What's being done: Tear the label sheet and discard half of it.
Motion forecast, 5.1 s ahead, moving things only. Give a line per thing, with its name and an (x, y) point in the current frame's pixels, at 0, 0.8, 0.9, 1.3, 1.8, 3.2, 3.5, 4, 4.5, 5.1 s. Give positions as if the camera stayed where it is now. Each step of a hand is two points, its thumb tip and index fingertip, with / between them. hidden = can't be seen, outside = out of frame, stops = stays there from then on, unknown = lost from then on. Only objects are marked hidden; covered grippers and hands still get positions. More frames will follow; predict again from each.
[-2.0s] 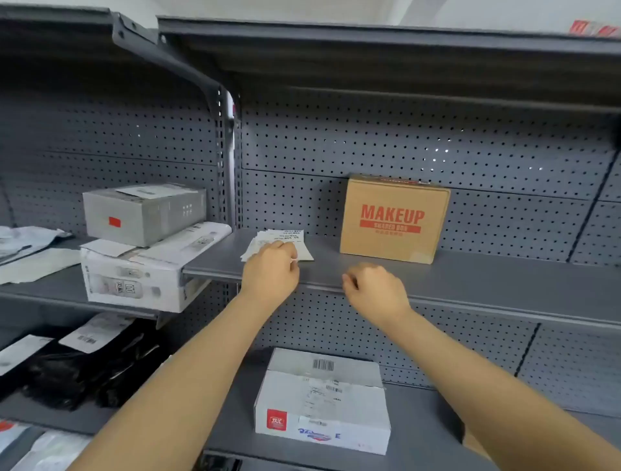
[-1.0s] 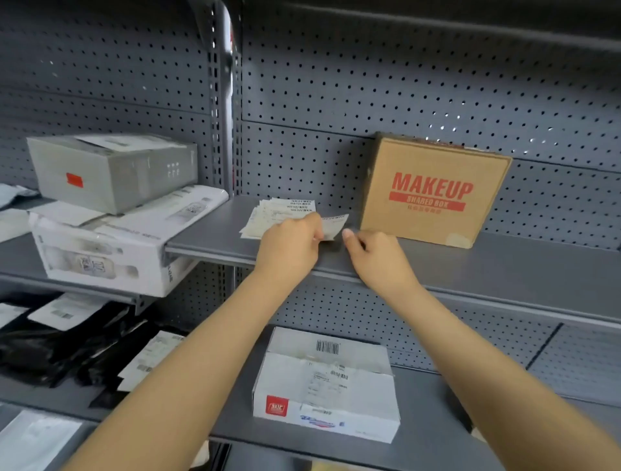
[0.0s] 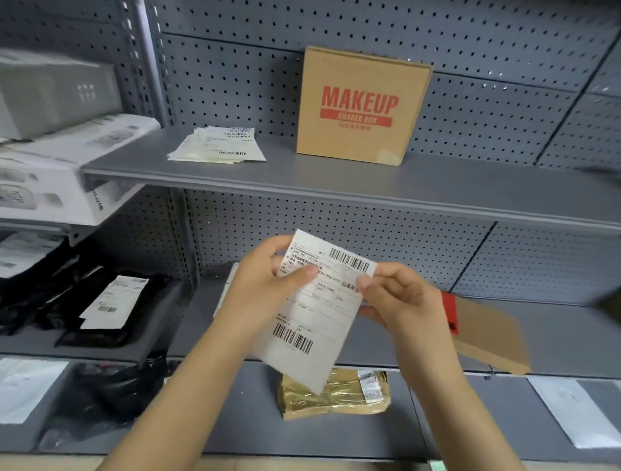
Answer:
white printed shipping label: (312, 309) (335, 320) (348, 298) (359, 291) (370, 301) (300, 269) (287, 263) (278, 261) (366, 293) (467, 390)
translucent label backing paper: hidden hidden hidden hidden hidden (369, 277) (374, 275) (413, 288) (547, 356) outside
left hand: (315, 270)/(310, 248) (351, 284)/(346, 260) (377, 300)/(374, 289) (367, 296)/(370, 291) (367, 289)/(375, 292) (268, 269)/(277, 260) (246, 264)/(250, 258) (230, 260)/(237, 246) (334, 288)/(341, 281) (437, 370)/(449, 367)
right hand: (357, 279)/(356, 277) (373, 283)/(365, 291) (370, 281)/(359, 290) (370, 280)/(362, 292) (375, 279)/(368, 292) (411, 280)/(409, 283) (429, 280)/(428, 280) (472, 296)/(473, 284) (587, 391)/(578, 366) outside

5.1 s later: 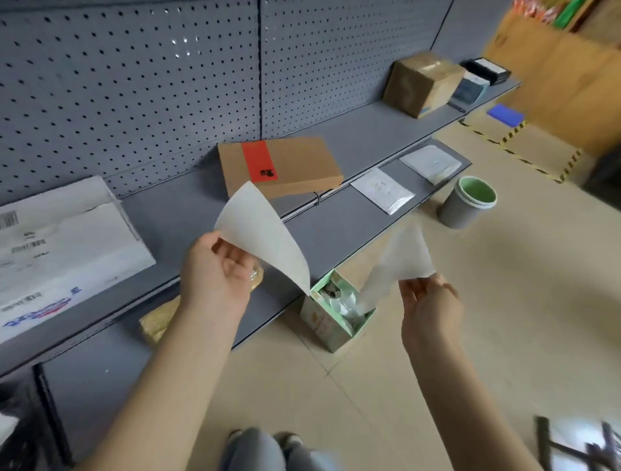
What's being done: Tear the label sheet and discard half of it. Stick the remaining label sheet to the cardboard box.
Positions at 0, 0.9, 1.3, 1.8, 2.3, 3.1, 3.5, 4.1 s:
white printed shipping label: (262, 233) (287, 287) (284, 289) (279, 282) (274, 235) (237, 90) outside outside
translucent label backing paper: (400, 262) (338, 305) (338, 305) (339, 311) (349, 309) (349, 309) (349, 309) hidden
left hand: (226, 231)/(234, 220) (272, 281)/(278, 276) (270, 282)/(276, 277) (264, 278)/(271, 272) (254, 232)/(262, 226) (189, 122)/(191, 72) outside unknown
right hand: (429, 280)/(422, 275) (365, 301)/(358, 299) (351, 305)/(349, 306) (357, 313)/(355, 309) (327, 220)/(324, 219) (270, 78)/(266, 89) outside unknown

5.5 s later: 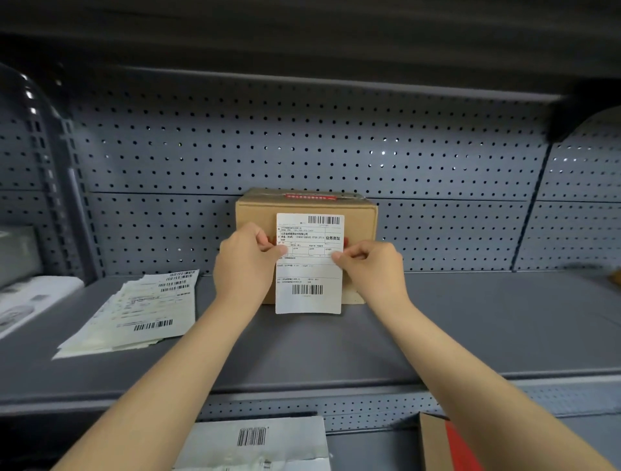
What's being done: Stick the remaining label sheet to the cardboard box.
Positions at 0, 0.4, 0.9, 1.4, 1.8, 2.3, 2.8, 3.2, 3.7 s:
left hand: (283, 243)/(265, 251) (283, 240)/(268, 248) (283, 237)/(269, 244) (269, 282)/(294, 258) (260, 282)/(292, 249) (243, 269)/(277, 233) (245, 263)/(279, 224) (266, 291)/(298, 267) (259, 305)/(293, 284)
right hand: (333, 251)/(335, 261) (335, 248)/(337, 258) (338, 244)/(338, 258) (341, 280)/(320, 262) (376, 285)/(351, 258) (382, 267)/(348, 234) (387, 265)/(354, 231) (367, 291)/(341, 274) (364, 297)/(336, 287)

